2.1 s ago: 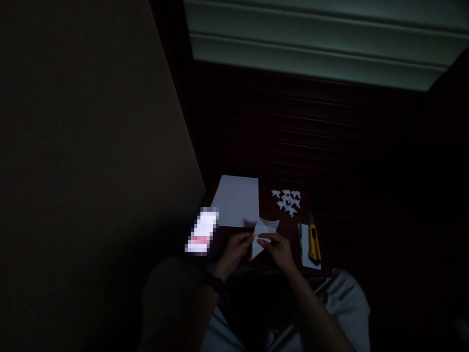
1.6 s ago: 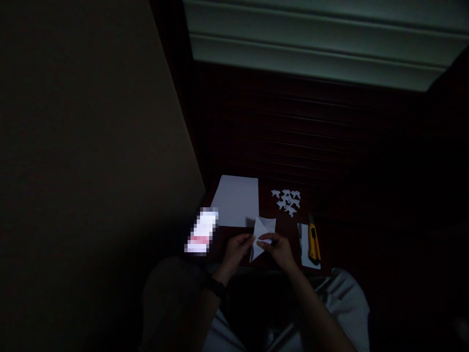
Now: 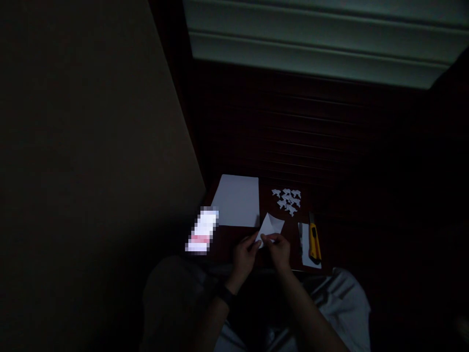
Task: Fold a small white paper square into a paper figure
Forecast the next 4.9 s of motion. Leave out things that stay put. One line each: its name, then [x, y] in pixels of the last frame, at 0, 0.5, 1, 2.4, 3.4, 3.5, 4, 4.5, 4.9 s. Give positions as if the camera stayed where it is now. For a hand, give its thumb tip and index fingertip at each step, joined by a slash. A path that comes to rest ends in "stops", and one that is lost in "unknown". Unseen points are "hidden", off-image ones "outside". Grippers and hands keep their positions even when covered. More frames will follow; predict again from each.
small creased white paper square: [269, 230] [269, 230] [269, 230] [267, 230] [268, 230] [268, 230] [268, 230] [264, 235] [259, 232]
left hand: [259, 243]/[261, 232] [258, 243]/[260, 231] [257, 243]/[260, 233] [252, 241]/[257, 232] [256, 243]/[257, 230] [256, 243]/[257, 231] [255, 241]/[257, 232] [256, 241]/[257, 242] [255, 240]/[257, 242]

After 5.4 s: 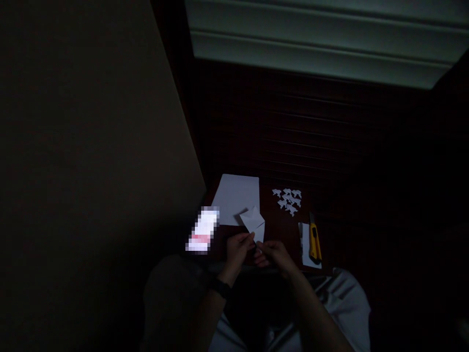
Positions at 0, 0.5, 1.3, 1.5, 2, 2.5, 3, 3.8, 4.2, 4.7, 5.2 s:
right hand: [262, 243]/[258, 250] [262, 243]/[259, 251] [261, 247]/[258, 251] [261, 247]/[260, 252] [261, 248]/[259, 253] [263, 244]/[259, 250] [261, 247]/[260, 251] [259, 249]/[260, 253] [264, 245]/[261, 250] [261, 244]/[262, 249] [266, 237]/[268, 244]

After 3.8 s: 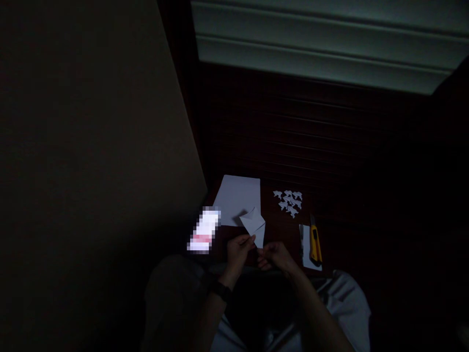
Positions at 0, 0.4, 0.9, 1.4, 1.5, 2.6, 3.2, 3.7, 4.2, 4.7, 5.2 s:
small creased white paper square: [254, 226] [252, 224] [255, 227] [259, 232] [259, 232] [260, 236] [260, 237] [259, 236] stops
left hand: [255, 238]/[255, 238] [253, 237]/[253, 236] [255, 240]/[256, 239] [257, 243]/[259, 243] [257, 243]/[259, 243] [259, 244]/[261, 246] [257, 244]/[259, 247] stops
right hand: [260, 249]/[261, 254] [265, 246]/[262, 251] [262, 245]/[262, 250] [267, 238]/[269, 245] [267, 238]/[269, 245] [271, 235]/[272, 240] [270, 234]/[270, 240] [267, 239]/[271, 243] [270, 234]/[270, 241] [264, 240]/[266, 249] [264, 241]/[265, 250]

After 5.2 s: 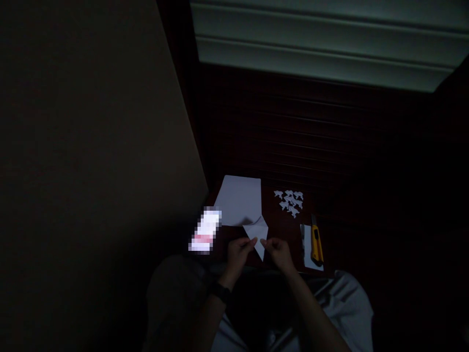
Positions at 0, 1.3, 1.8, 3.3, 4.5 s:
small creased white paper square: [257, 234] [247, 230] [248, 228] [270, 240] [272, 238]
left hand: [256, 242]/[257, 246] [259, 235]/[259, 235] [260, 233]/[260, 236] [270, 252]/[272, 254] [270, 256]/[272, 257]
right hand: [265, 241]/[266, 250] [262, 246]/[260, 253] [262, 245]/[261, 252] [275, 252]/[272, 231] [277, 247]/[278, 229]

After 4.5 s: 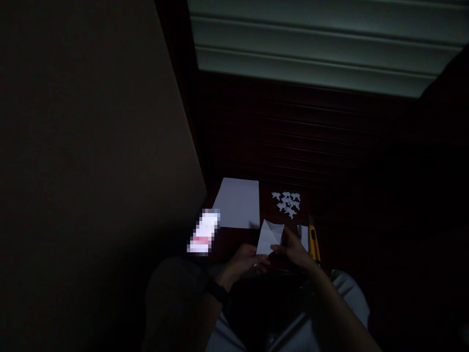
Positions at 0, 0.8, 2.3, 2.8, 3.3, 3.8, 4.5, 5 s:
left hand: [267, 256]/[270, 257] [266, 256]/[267, 257] [261, 253]/[260, 255] [261, 247]/[260, 239] [258, 241]/[262, 241] [261, 245]/[264, 239] [256, 242]/[258, 237] [254, 240]/[255, 237]
right hand: [274, 247]/[275, 229] [271, 250]/[273, 231] [285, 248]/[285, 235] [275, 235]/[270, 230] [268, 242]/[268, 242] [271, 240]/[273, 230] [270, 244]/[267, 239] [272, 244]/[273, 236]

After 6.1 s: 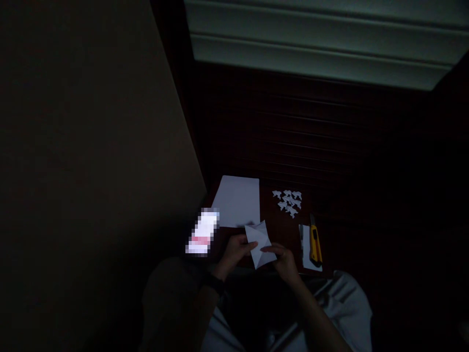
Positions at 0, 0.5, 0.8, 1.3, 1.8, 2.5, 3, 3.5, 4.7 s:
small creased white paper square: [260, 243] [258, 239] [262, 235] [257, 234] [257, 235] [258, 238] [262, 245] [262, 242] [264, 259]
right hand: [270, 259]/[263, 249] [266, 253]/[265, 248] [273, 244]/[272, 248] [271, 245]/[272, 243] [271, 245]/[275, 243] [280, 242]/[274, 236] [271, 254]/[267, 248] [273, 252]/[270, 243] [271, 248]/[269, 244]

